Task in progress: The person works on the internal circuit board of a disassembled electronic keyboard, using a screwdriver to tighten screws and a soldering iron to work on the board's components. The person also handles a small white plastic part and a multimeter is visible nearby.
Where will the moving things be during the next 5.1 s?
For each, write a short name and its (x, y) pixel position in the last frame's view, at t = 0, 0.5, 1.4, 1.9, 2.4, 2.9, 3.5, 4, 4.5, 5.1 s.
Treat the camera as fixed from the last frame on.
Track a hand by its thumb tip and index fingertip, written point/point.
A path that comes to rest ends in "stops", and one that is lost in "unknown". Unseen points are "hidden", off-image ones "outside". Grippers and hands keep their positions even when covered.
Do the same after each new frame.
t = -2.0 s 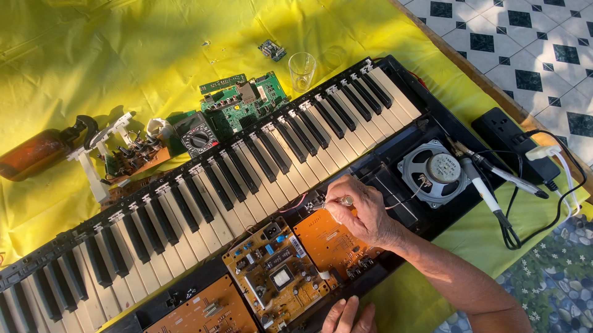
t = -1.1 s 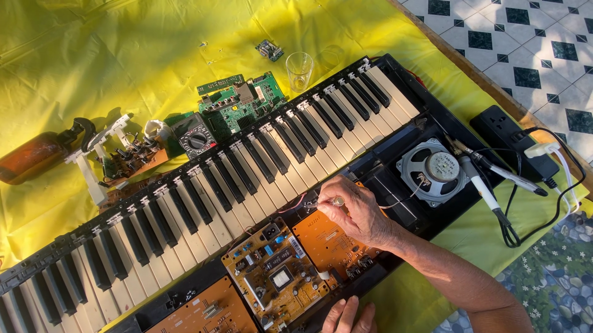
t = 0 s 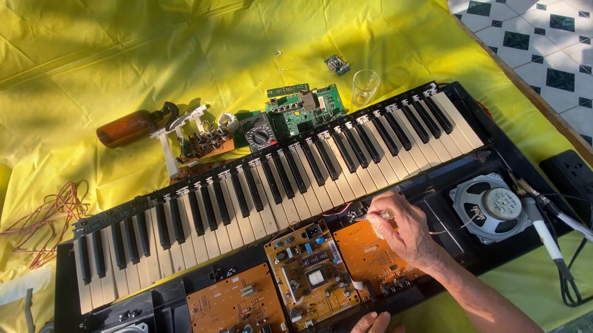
clear-handled screwdriver with brass cap: (382, 215) (391, 215) (394, 217) (397, 215) (392, 213) (391, 210) (384, 211) (389, 211) (380, 209) (391, 206)
left hand: (405, 332)/(406, 324) outside/(406, 323) outside outside outside outside/(404, 330) stops
right hand: (373, 214)/(372, 213) (382, 216)/(379, 211) (383, 214)/(382, 211) (386, 213)/(386, 211) (382, 212)/(381, 210) (380, 209)/(380, 206) (373, 211)/(375, 208) (378, 210)/(378, 206) (370, 210)/(371, 207) (381, 204)/(380, 202)

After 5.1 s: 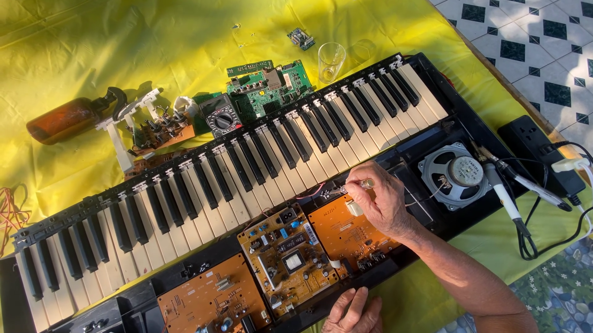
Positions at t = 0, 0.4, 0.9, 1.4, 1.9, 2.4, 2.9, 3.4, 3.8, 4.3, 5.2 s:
clear-handled screwdriver with brass cap: (361, 185) (360, 185) (358, 185) (354, 189) (363, 189) (365, 190) (354, 192) (358, 192) (353, 193) (355, 192) (351, 178)
left hand: (379, 313)/(380, 303) (379, 314)/(380, 302) (379, 314)/(380, 303) (378, 313)/(380, 302) (380, 315)/(380, 312) (376, 320)/(380, 319) (380, 316)/(378, 317) (381, 318)/(378, 316) (381, 316)/(377, 317) (382, 316)/(379, 312) (350, 273)/(355, 255)
right hand: (352, 183)/(351, 182) (350, 183)/(350, 181) (348, 185)/(349, 183) (343, 190)/(345, 187) (350, 186)/(352, 184) (356, 188)/(356, 186) (344, 192)/(345, 190) (346, 192)/(346, 188) (342, 194)/(343, 192) (344, 191)/(344, 188) (340, 175)/(342, 176)

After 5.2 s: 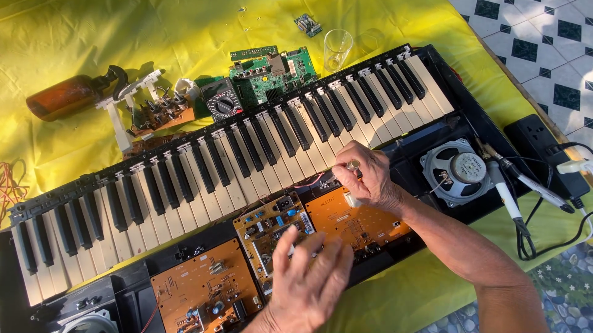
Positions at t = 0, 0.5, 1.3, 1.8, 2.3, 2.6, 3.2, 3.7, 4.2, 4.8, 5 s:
clear-handled screwdriver with brass cap: (349, 168) (353, 163) (352, 164) (356, 163) (358, 162) (356, 162) (351, 165) (353, 167) (347, 175) (278, 217) (262, 226)
left hand: (342, 262)/(348, 244) (319, 185)/(316, 186) (324, 181)/(320, 185) (322, 179)/(323, 183) (338, 177)/(335, 184) (338, 175)/(334, 179) (327, 180)/(340, 169) (318, 177)/(331, 172) (325, 191)/(317, 181) (286, 227)/(290, 215) (275, 230)/(279, 218)
right hand: (338, 164)/(340, 166) (339, 160)/(344, 163) (338, 159)/(344, 163) (340, 159)/(346, 161) (347, 154)/(351, 155) (345, 154)/(350, 156) (335, 162)/(342, 163) (338, 164)/(344, 166) (333, 172)/(336, 173) (327, 186)/(324, 186) (329, 186)/(324, 187)

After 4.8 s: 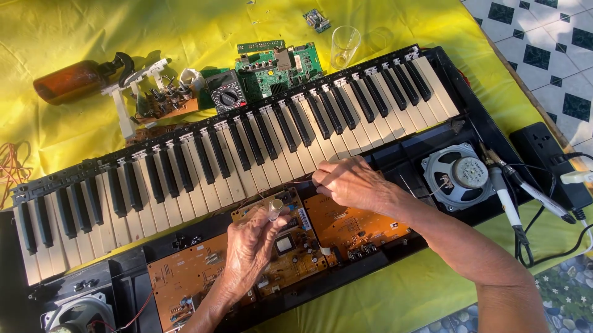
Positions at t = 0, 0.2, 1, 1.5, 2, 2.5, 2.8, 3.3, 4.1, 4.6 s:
clear-handled screwdriver with brass cap: (274, 210) (257, 218) (247, 217) (249, 222) (267, 227) (290, 249) (269, 233) (222, 204) (168, 196) (185, 199)
left hand: (282, 220)/(286, 209) (270, 223)/(275, 211) (262, 217)/(270, 211) (257, 220)/(264, 213) (265, 229)/(272, 218) (283, 237)/(285, 225) (264, 219)/(266, 211) (233, 207)/(239, 200) (198, 197)/(209, 191) (209, 201)/(219, 194)
right hand: (326, 183)/(323, 182) (328, 183)/(323, 183) (328, 186)/(329, 185) (328, 184)/(322, 185) (327, 186)/(321, 184) (339, 189)/(339, 188) (324, 200)/(326, 199) (313, 196)/(316, 199) (310, 195)/(317, 201) (308, 195)/(312, 202)

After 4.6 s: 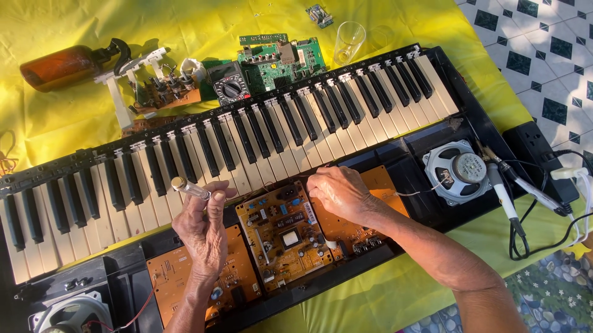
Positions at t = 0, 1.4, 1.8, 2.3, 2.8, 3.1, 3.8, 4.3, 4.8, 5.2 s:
clear-handled screwdriver with brass cap: (194, 190) (358, 173) (347, 176) (342, 189) (369, 164) (350, 178) (343, 192) (338, 190) (331, 188) (321, 190)
left hand: (220, 191)/(229, 185) (316, 210)/(312, 191) (374, 273)/(341, 212) (375, 276)/(342, 213) (337, 228)/(330, 209) (291, 202)/(303, 190) (299, 196)/(304, 190) (310, 193)/(313, 188) (326, 192)/(320, 191) (327, 190)/(317, 199)
right hand: (313, 189)/(316, 196) (338, 183)/(336, 178) (327, 187)/(333, 172) (328, 193)/(325, 180) (354, 162)/(372, 154) (343, 180)/(345, 173) (329, 192)/(331, 190) (327, 191)/(330, 189) (319, 191)/(326, 180) (320, 191)/(314, 180)

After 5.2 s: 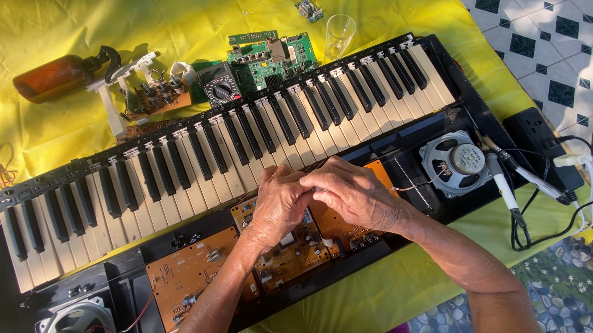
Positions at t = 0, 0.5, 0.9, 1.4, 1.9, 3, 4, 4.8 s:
clear-handled screwdriver with brass cap: (312, 191) (304, 198) (296, 198) (299, 197) hidden (307, 203) (317, 200) (318, 192)
left hand: (320, 189)/(311, 198) (314, 191)/(312, 209) (317, 195)/(315, 198) (321, 196)/(320, 187) (320, 195)/(320, 194) (318, 199)/(304, 204) (308, 195)/(309, 209) (311, 197)/(308, 193)
right hand: (312, 192)/(305, 181) (308, 201)/(303, 190) (307, 206)/(300, 199) (312, 206)/(311, 198) (311, 206)/(305, 201) (303, 212)/(297, 204) (303, 216)/(294, 200) (305, 198)/(300, 186)

